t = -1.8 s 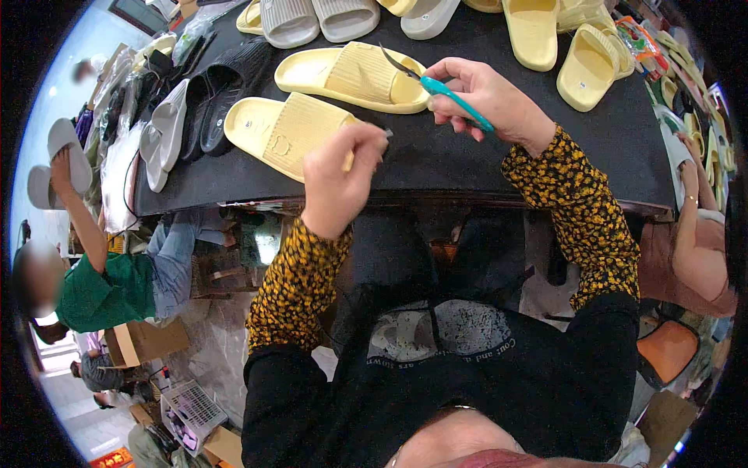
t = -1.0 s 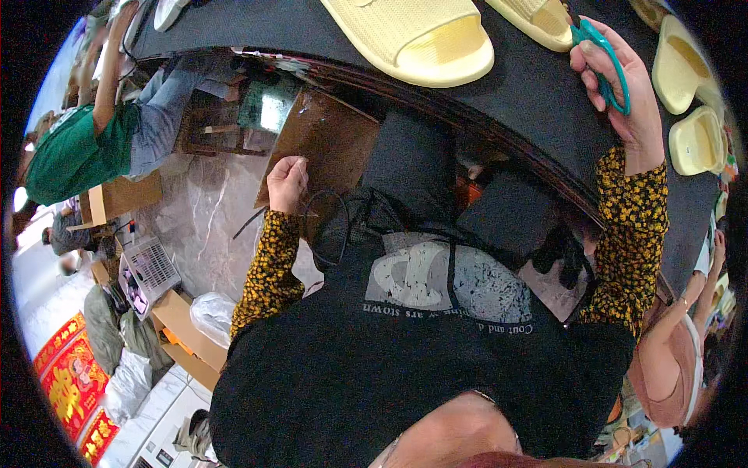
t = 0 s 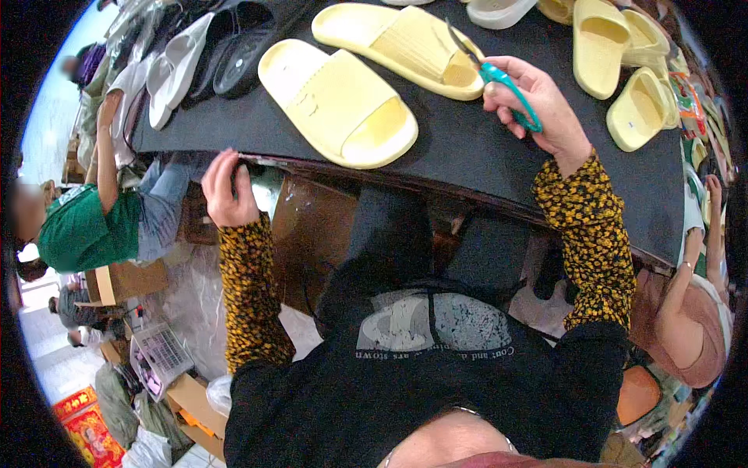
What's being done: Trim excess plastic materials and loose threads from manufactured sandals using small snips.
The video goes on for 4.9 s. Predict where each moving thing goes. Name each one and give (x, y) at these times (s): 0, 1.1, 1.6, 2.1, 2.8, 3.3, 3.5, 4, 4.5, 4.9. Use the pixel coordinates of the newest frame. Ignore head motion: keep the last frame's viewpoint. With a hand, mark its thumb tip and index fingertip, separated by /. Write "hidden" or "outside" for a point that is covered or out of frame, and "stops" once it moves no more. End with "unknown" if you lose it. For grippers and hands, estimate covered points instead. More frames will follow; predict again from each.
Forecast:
teal-handled snips: (496, 77) (490, 65) (466, 89) (469, 87) (478, 71) (512, 49) (520, 44) (523, 40) (563, 106) (571, 117)
yellow ribbed slide sandal: (339, 105) (365, 56) (363, 51) (386, 60) (411, 87) (462, 95) (464, 107) (450, 101) (494, 148) (503, 149)
yellow ribbed slide sandal: (397, 47) outside (283, 3) (305, 4) (343, 1) outside outside outside (461, 44) (501, 52)
left hand: (242, 170)/(237, 156) (300, 39)/(294, 29) (290, 51)/(282, 46) (311, 58)/(309, 41) (342, 79)/(347, 67) (393, 75)/(406, 62) (398, 75)/(409, 64) (366, 74)/(372, 59) (422, 105)/(446, 75) (446, 94)/(459, 43)
right hand: (486, 90)/(475, 67) (479, 76)/(471, 39) (456, 118)/(450, 70) (460, 110)/(455, 71) (470, 97)/(474, 49) (498, 69)/(503, 26) (508, 50)/(515, 21) (509, 50)/(532, 23) (547, 119)/(549, 79) (554, 127)/(565, 93)

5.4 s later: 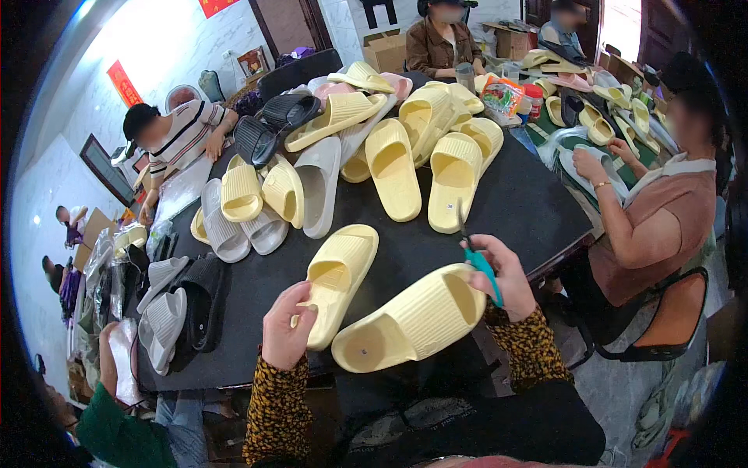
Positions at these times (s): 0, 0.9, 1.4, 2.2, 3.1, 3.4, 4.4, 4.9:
teal-handled snips: (476, 259) (542, 266) (549, 281) (523, 294) (514, 280) (515, 284) (567, 230) (545, 230)
yellow ribbed slide sandal: (411, 318) (450, 283) (462, 280) (452, 297) (450, 287) (444, 289) (536, 183) (522, 185)
yellow ribbed slide sandal: (335, 281) (368, 265) (385, 267) (387, 269) (383, 268) (379, 266) (514, 160) (503, 175)
left hand: (313, 312)/(305, 285) (400, 338)/(392, 315) (334, 248)/(328, 240) (346, 252)/(342, 254) (344, 258)/(340, 259) (338, 256)/(336, 258) (331, 250)/(336, 253) (343, 246)/(345, 248)
right hand: (468, 279)/(466, 243) (529, 269)/(541, 248) (535, 282)/(549, 262) (513, 306)/(508, 284) (505, 290)/(507, 266) (504, 292)/(504, 272) (560, 219)/(568, 212) (529, 226)/(540, 199)

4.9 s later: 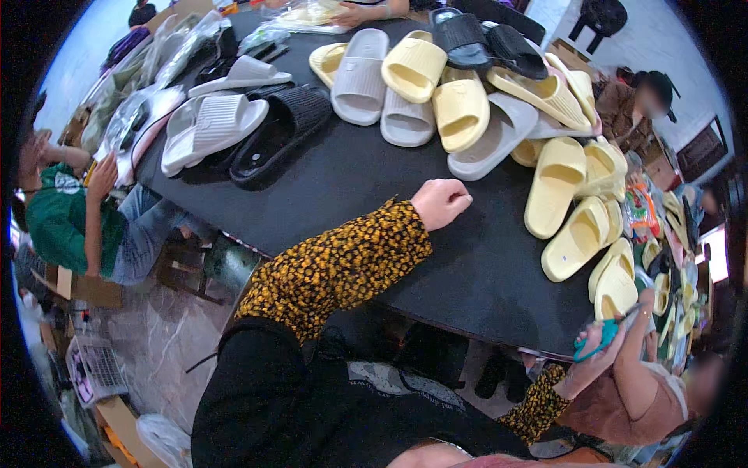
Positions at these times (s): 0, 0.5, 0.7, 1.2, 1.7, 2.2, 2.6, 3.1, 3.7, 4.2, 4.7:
teal-handled snips: (603, 336) (502, 226) (487, 228) (501, 216) (502, 216) (506, 215) (505, 214) (505, 214) (502, 216) (501, 216) (477, 247)
grey ribbed slide sandal: (214, 124) (214, 124) (214, 124) (214, 124) (227, 117) (242, 62) (329, 62) (349, 236) (323, 234) (351, 245) (404, 208)
grey ribbed slide sandal: (196, 150) (196, 150) (196, 150) (196, 150) (230, 138) (262, 85) (378, 102) (399, 197) (380, 191) (391, 188) (365, 143)
left hand: (468, 199)/(464, 200) (460, 180)/(457, 185) (458, 181)/(454, 186) (437, 160)/(437, 162) (215, 102)/(203, 100) (216, 46)/(218, 39) (287, 19)/(299, 2) (340, 202)/(349, 169) (329, 200)/(333, 168) (365, 211)/(368, 198) (385, 196)/(366, 156)
right hand: (600, 323)/(618, 313) (485, 244)/(495, 198) (476, 244)/(487, 206) (495, 225)/(496, 207) (496, 221)/(496, 206) (503, 217)/(497, 207) (503, 215)/(497, 206) (500, 218)/(496, 204) (497, 219)/(494, 203) (496, 222)/(494, 202) (471, 264)/(468, 229)

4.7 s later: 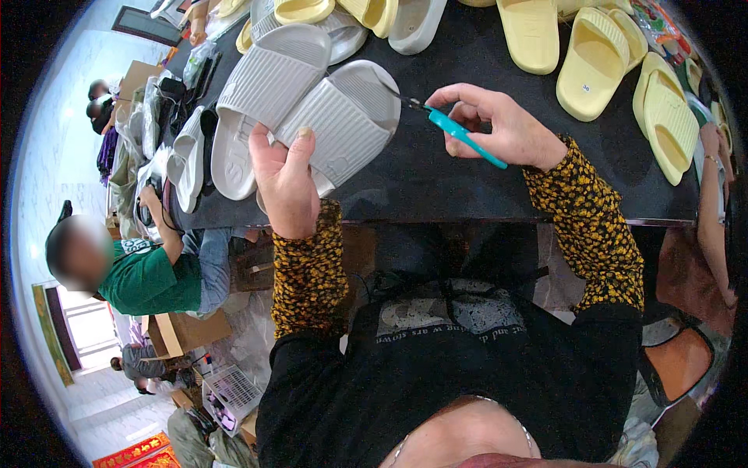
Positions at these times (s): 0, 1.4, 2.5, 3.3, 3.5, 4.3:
teal-handled snips: (448, 124) (444, 112) (448, 98) (452, 79) (452, 81) (473, 88)
grey ribbed slide sandal: (342, 126) (367, 130) (379, 146) (390, 170) stops
grey ribbed slide sandal: (267, 99) (292, 86) (325, 72) (370, 102) stops
left hand: (306, 131)/(276, 108) (338, 134)/(300, 103) (374, 151)/(336, 104) (347, 151)/(328, 106) (313, 159)/(301, 123) (280, 207)/(279, 193)
right hand: (447, 147)/(429, 108) (447, 139)/(434, 98) (448, 120)/(445, 77) (449, 97)/(458, 64) (448, 98)/(456, 66) (465, 95)/(468, 66)

